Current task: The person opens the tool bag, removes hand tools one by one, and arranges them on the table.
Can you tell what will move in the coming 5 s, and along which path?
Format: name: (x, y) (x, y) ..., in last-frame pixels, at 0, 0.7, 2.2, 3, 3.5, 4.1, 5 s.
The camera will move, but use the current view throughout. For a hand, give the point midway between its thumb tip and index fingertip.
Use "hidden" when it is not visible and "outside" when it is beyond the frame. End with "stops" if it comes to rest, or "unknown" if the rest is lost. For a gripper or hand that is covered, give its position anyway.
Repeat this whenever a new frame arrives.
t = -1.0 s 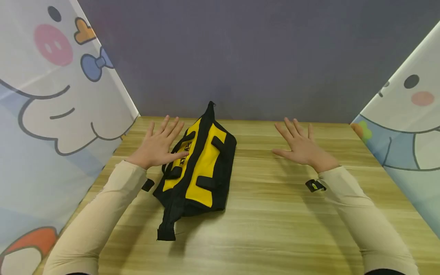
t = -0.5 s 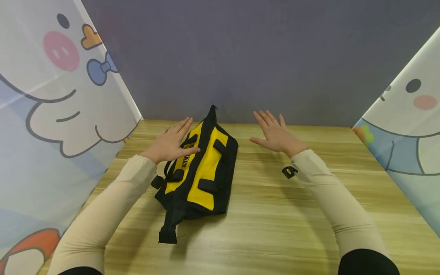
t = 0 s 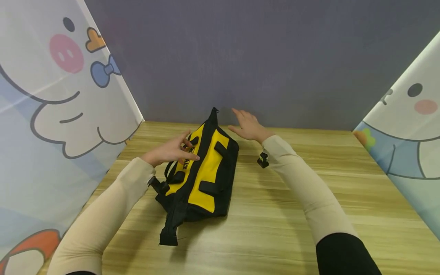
left hand: (192, 143) (191, 169) (190, 165) (190, 164) (191, 165) (199, 143) (190, 135)
right hand: (230, 116) (214, 107) (208, 121) (205, 137) (205, 146) (206, 144) (196, 158)

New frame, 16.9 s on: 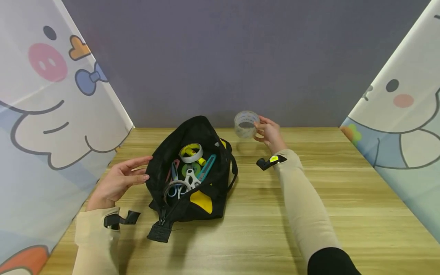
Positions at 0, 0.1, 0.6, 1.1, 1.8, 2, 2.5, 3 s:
wide clear tape roll: (247, 125) (247, 128) (250, 139) stops
right hand: (257, 117) (257, 121) (258, 132) (257, 136) (258, 129) (254, 127) (230, 115) (191, 114)

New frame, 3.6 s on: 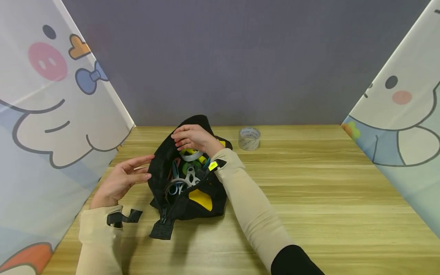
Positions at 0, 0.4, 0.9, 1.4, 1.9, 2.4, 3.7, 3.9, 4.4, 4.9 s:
white tape roll with red-printed core: (178, 189) (178, 189) (178, 189) (179, 188) (185, 174) (194, 158) (242, 125) (249, 123) (265, 121) (273, 128)
right hand: (168, 136) (171, 164) (176, 181) (179, 180) (187, 161) (198, 145) (257, 121) (263, 120) (279, 124) (282, 131)

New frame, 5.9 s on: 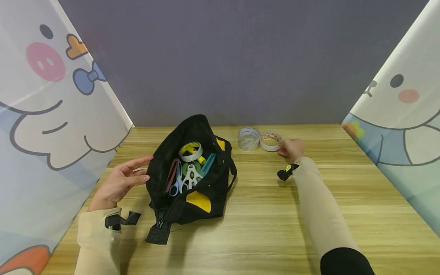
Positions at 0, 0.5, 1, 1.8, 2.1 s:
right hand: (281, 145) (282, 144) (276, 135) (222, 117) (201, 117)

